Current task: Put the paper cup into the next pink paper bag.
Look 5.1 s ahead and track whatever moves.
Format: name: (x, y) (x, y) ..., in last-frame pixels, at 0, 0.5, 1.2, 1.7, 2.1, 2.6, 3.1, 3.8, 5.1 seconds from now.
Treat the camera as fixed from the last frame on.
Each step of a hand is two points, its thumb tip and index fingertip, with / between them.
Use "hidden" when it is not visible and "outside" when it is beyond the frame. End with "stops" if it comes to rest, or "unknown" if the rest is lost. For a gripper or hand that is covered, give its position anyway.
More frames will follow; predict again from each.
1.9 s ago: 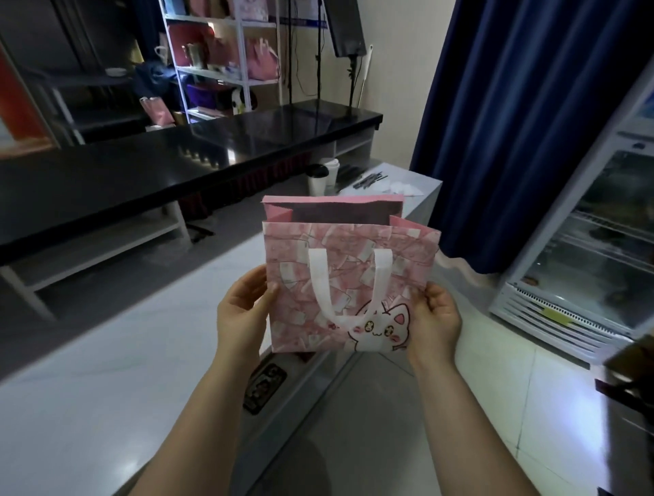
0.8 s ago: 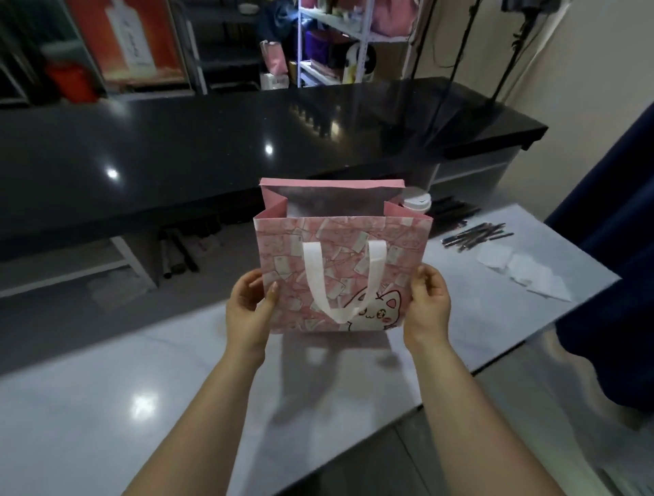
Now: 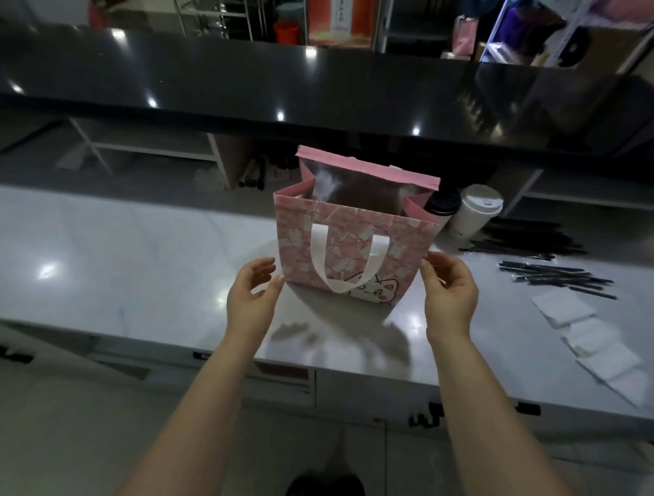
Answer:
pink cat-print bag: (353, 233) (353, 233) (353, 233) (353, 233) (353, 233) (353, 233) (346, 246) (341, 244) (358, 238)
paper cup with white lid: (475, 212) (475, 212) (482, 209) (487, 205) (516, 130) (382, 120) (343, 196) (323, 222) (343, 221)
left hand: (281, 274)/(273, 260) (419, 339)/(426, 314) (480, 214)/(479, 184) (489, 184)/(490, 152) (467, 152)/(467, 110) (330, 178)/(340, 166) (319, 235)/(336, 146) (310, 245)/(320, 147) (328, 188)/(329, 154)
right hand: (422, 260)/(430, 253) (462, 312)/(467, 299) (489, 220)/(489, 185) (491, 215)/(491, 173) (520, 147)/(529, 79) (383, 133)/(382, 54) (334, 209)/(327, 152) (313, 227)/(322, 176) (349, 183)/(341, 161)

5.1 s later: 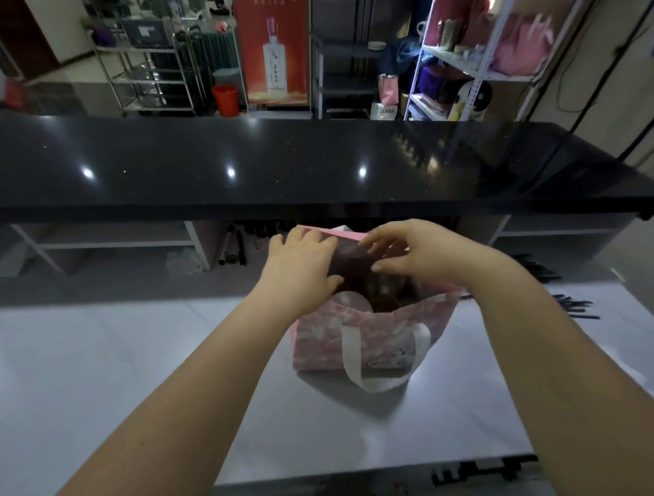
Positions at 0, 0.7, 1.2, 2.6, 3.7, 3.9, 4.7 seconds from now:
pink cat-print bag: (366, 315) (366, 315) (366, 315) (367, 307) (374, 303) (376, 306) (369, 301)
paper cup with black lid: (436, 259) (436, 259) (427, 259) (382, 223) (384, 303) (380, 303) hidden
left hand: (344, 272)/(335, 236) (452, 212)/(449, 200) (442, 239)/(445, 225) (365, 300)/(371, 207) (372, 318)/(370, 222) (377, 319)/(371, 224) (434, 256)/(437, 235)
right hand: (370, 268)/(356, 245) (466, 251)/(452, 226) (427, 274)/(417, 237) (374, 234)/(390, 176) (386, 318)/(375, 270) (368, 326)/(370, 266) (463, 275)/(460, 257)

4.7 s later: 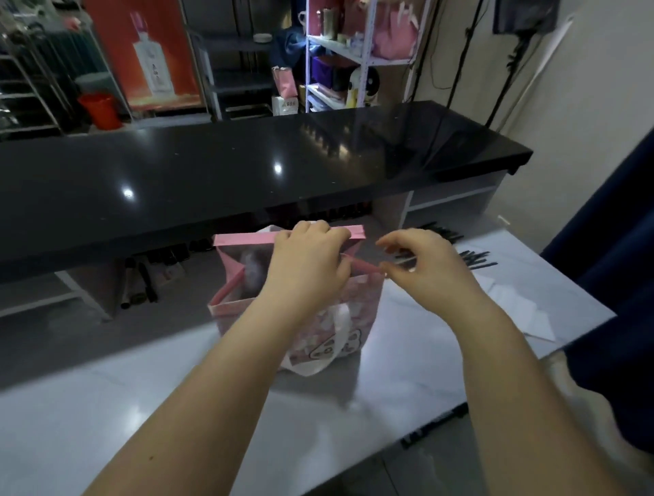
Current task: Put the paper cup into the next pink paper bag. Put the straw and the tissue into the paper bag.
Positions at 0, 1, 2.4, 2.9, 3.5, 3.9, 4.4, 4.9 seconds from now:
pair of wrapped black straws: hidden (460, 265) (433, 252) (456, 217) (410, 174) (306, 177) (288, 256) hidden
left hand: (349, 252)/(348, 230) (437, 282)/(432, 273) (419, 261)/(413, 249) (424, 244)/(417, 232) (355, 219)/(352, 202) (267, 268)/(273, 254) (280, 294)/(251, 220) (273, 256)/(262, 224)
right hand: (379, 264)/(373, 246) (485, 263)/(472, 258) (453, 254)/(451, 257) (456, 230)/(456, 235) (389, 190)/(388, 201) (290, 194)/(291, 210) (305, 257)/(301, 268) (297, 252)/(289, 242)

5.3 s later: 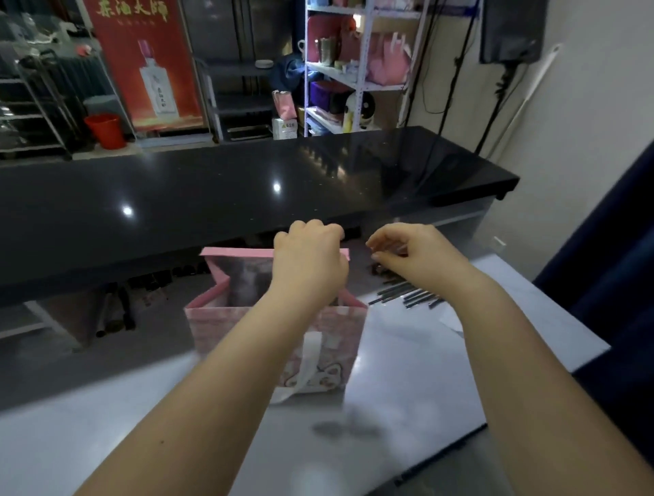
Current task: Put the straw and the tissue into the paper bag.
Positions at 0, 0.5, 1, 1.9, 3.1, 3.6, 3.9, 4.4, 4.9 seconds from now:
pink cat-print bag: (286, 327) (286, 327) (286, 327) (286, 327) (286, 327) (280, 333) (276, 329) (284, 341) (282, 342)
white tissue: (493, 333) (493, 333) (494, 336) (514, 315) (283, 272) (273, 300) hidden hidden hidden
left hand: (336, 246)/(337, 231) (467, 291)/(466, 283) (472, 326)/(468, 319) (473, 303)/(468, 293) (234, 300)/(255, 279) (251, 312)/(255, 258) (224, 331)/(204, 285) (224, 349)/(219, 332) (217, 342)/(212, 339)
right hand: (375, 256)/(367, 249) (520, 297)/(515, 288) (509, 330)/(495, 322) (515, 305)/(513, 302) (295, 253)/(290, 249) (289, 278)/(280, 260) (345, 280)/(347, 263) (341, 306)/(335, 302) (324, 292)/(319, 281)

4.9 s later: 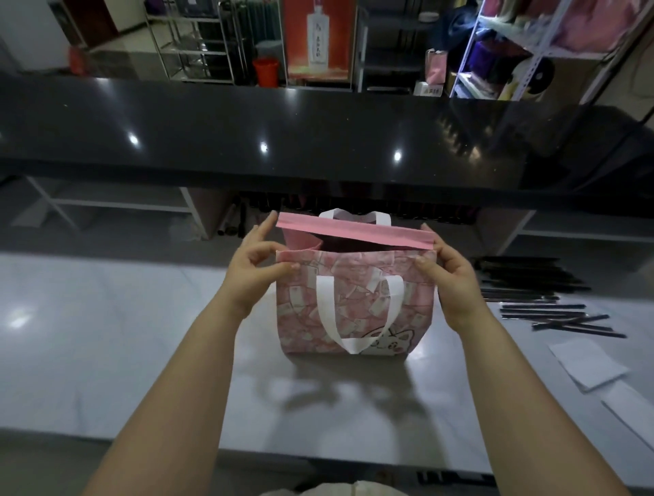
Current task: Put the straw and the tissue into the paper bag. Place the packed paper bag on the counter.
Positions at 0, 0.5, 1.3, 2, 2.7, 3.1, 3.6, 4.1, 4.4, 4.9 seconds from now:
pink cat-print bag: (355, 288) (357, 293) (355, 297) (356, 303) (338, 301) (336, 302) (338, 301) (335, 299) (291, 285) outside
left hand: (300, 266)/(296, 261) (299, 259)/(290, 252) (315, 260)/(312, 245) (320, 253)/(325, 254) (258, 265)/(276, 256) (268, 306)/(242, 279) (265, 337)/(260, 323) (276, 332)/(276, 322) (231, 325)/(226, 318) outside
right hand: (413, 258)/(412, 245) (417, 251)/(424, 245) (390, 263)/(397, 238) (393, 250)/(386, 256) (415, 252)/(392, 248) (407, 286)/(416, 263) (392, 322)/(394, 307) (386, 318)/(393, 291) (351, 290)/(359, 268) (111, 275)/(119, 268)

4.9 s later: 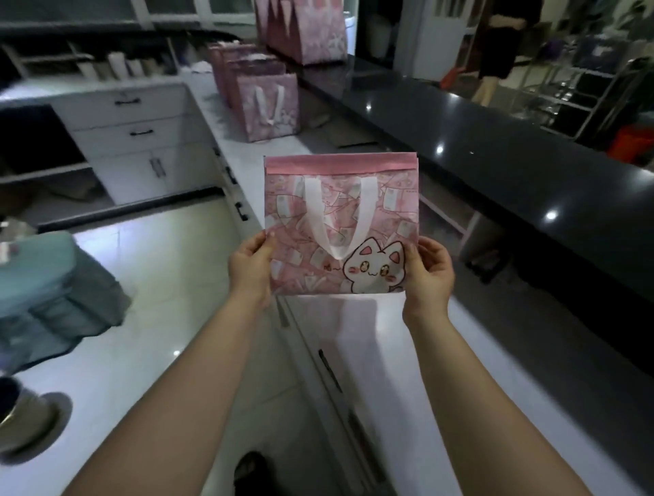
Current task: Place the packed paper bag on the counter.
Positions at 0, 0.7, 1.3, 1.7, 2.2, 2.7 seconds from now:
pink cat-print bag: (341, 225) (110, 71) (177, 2) outside (294, 7) (305, 34)
left hand: (275, 236)/(280, 234) (54, 81)/(56, 81) (140, 6)/(142, 7) outside (293, 16)/(287, 17) (296, 37)/(292, 33)
right hand: (405, 243)/(413, 241) (169, 74)/(169, 73) (203, 2)/outside outside (283, 42)/(311, 11) (306, 64)/(323, 44)

